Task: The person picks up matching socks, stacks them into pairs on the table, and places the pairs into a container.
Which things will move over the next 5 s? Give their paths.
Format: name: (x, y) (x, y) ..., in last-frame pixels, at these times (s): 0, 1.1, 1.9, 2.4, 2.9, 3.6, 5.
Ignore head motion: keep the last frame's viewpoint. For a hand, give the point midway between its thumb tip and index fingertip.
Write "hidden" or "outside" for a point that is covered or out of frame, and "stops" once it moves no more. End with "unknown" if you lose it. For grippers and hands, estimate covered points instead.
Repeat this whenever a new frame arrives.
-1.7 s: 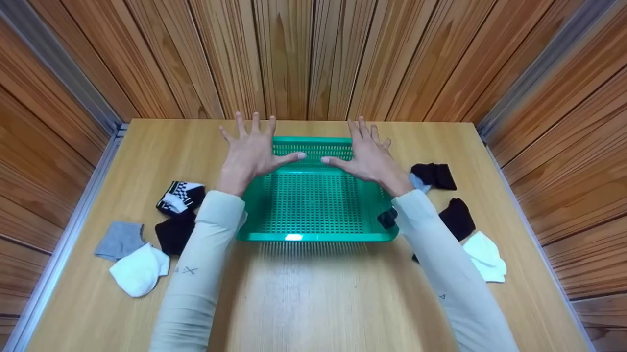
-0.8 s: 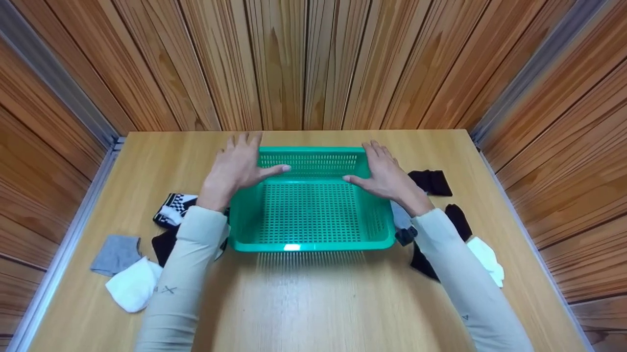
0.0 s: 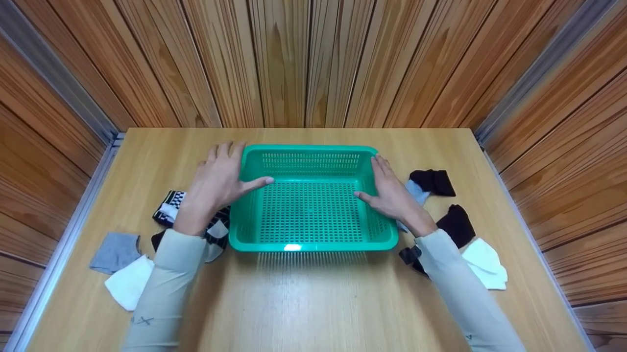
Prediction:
white ankle sock: (128, 283) (128, 283) (128, 283) (128, 283) (156, 273) (144, 275) (165, 255)
left hand: (263, 161) (222, 179) (186, 221) (167, 260) (159, 274) (145, 274) (162, 255)
right hand: (368, 175) (381, 177) stops

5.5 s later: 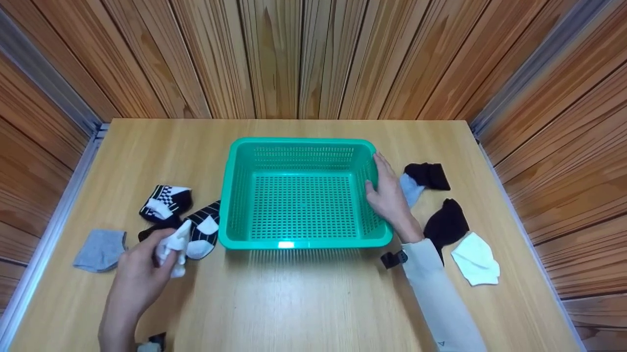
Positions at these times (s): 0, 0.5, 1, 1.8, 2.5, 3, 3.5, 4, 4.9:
white ankle sock: (174, 248) (202, 243) (231, 240) (291, 253) (302, 271) (305, 287) (307, 294) stops
left hand: (184, 241) (209, 236) (240, 233) (304, 247) (309, 267) (294, 272) (287, 289) (281, 295) (287, 312)
right hand: (376, 167) (374, 168) (376, 167) (318, 251) (321, 269) (342, 277) (345, 282) (346, 281) (333, 321)

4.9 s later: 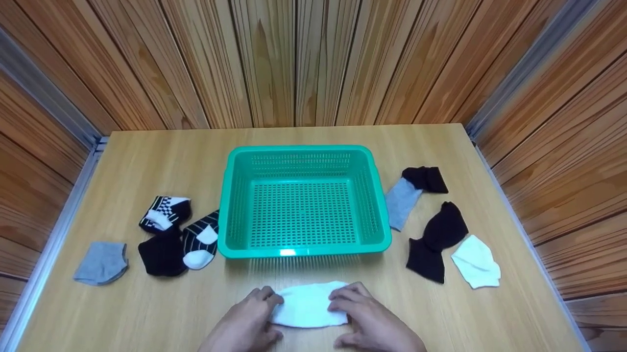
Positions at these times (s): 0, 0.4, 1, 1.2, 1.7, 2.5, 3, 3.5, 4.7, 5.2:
white ankle sock: (309, 305) (309, 304) (310, 297) (311, 297) (316, 291) (315, 298) (312, 300) (312, 307) stops
left hand: (288, 320) (285, 319) (284, 312) (287, 309) (295, 295) (288, 290) (285, 302) (282, 314) (285, 304) (283, 296)
right hand: (334, 328) (343, 313) (345, 296) (346, 291) (348, 283) (351, 287) (343, 295) (343, 301) (346, 300) (351, 296)

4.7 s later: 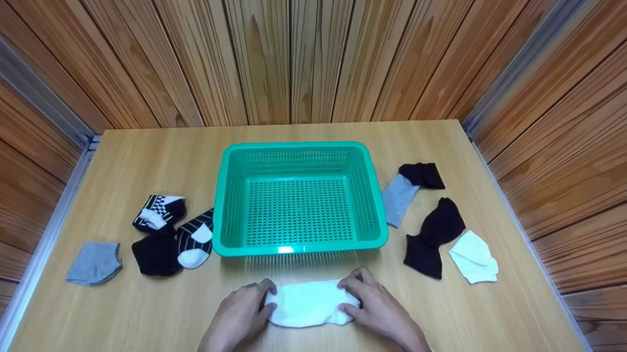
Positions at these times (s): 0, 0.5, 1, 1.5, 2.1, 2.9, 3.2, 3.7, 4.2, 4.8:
white ankle sock: (474, 258) (474, 258) (474, 258) (474, 258) (474, 258) (462, 251) (464, 250) (467, 249) (470, 249) (465, 251)
left hand: (281, 302) (280, 294) (274, 284) (266, 256) (255, 228) (250, 196) (248, 188) (242, 186) (244, 190) (235, 189)
right hand: (343, 297) (349, 293) (360, 286) (380, 275) (417, 261) (456, 252) (458, 252) (471, 251) stops

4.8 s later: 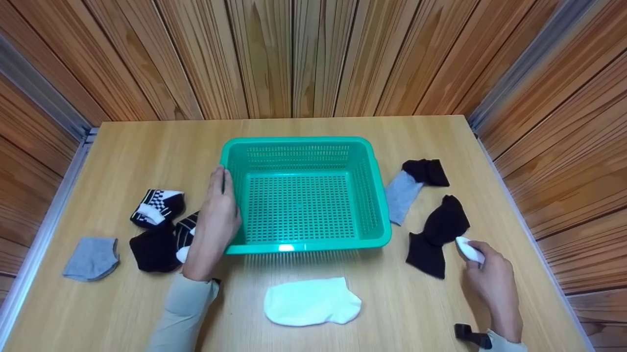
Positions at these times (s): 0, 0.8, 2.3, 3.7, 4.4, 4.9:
white ankle sock: (469, 250) (450, 233) (348, 285) (313, 302) (307, 297) (307, 297)
left hand: (235, 185) (236, 184) (344, 283) (287, 281) (286, 290) (288, 292)
right hand: (476, 254) (456, 231) (357, 270) (353, 287) (348, 298) (348, 290)

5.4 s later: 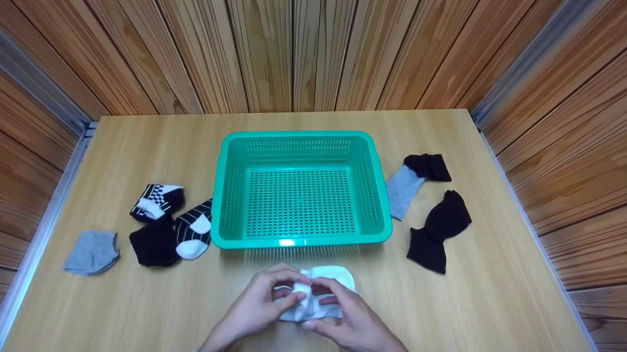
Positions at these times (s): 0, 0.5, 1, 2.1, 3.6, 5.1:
white ankle sock: (303, 297) (320, 292) (319, 299) (311, 297) (316, 282) (316, 299)
left hand: (312, 288) (317, 278) (312, 282) (290, 290) stops
right hand: (314, 299) (325, 288) (340, 286) (351, 289) (349, 283) (351, 295)

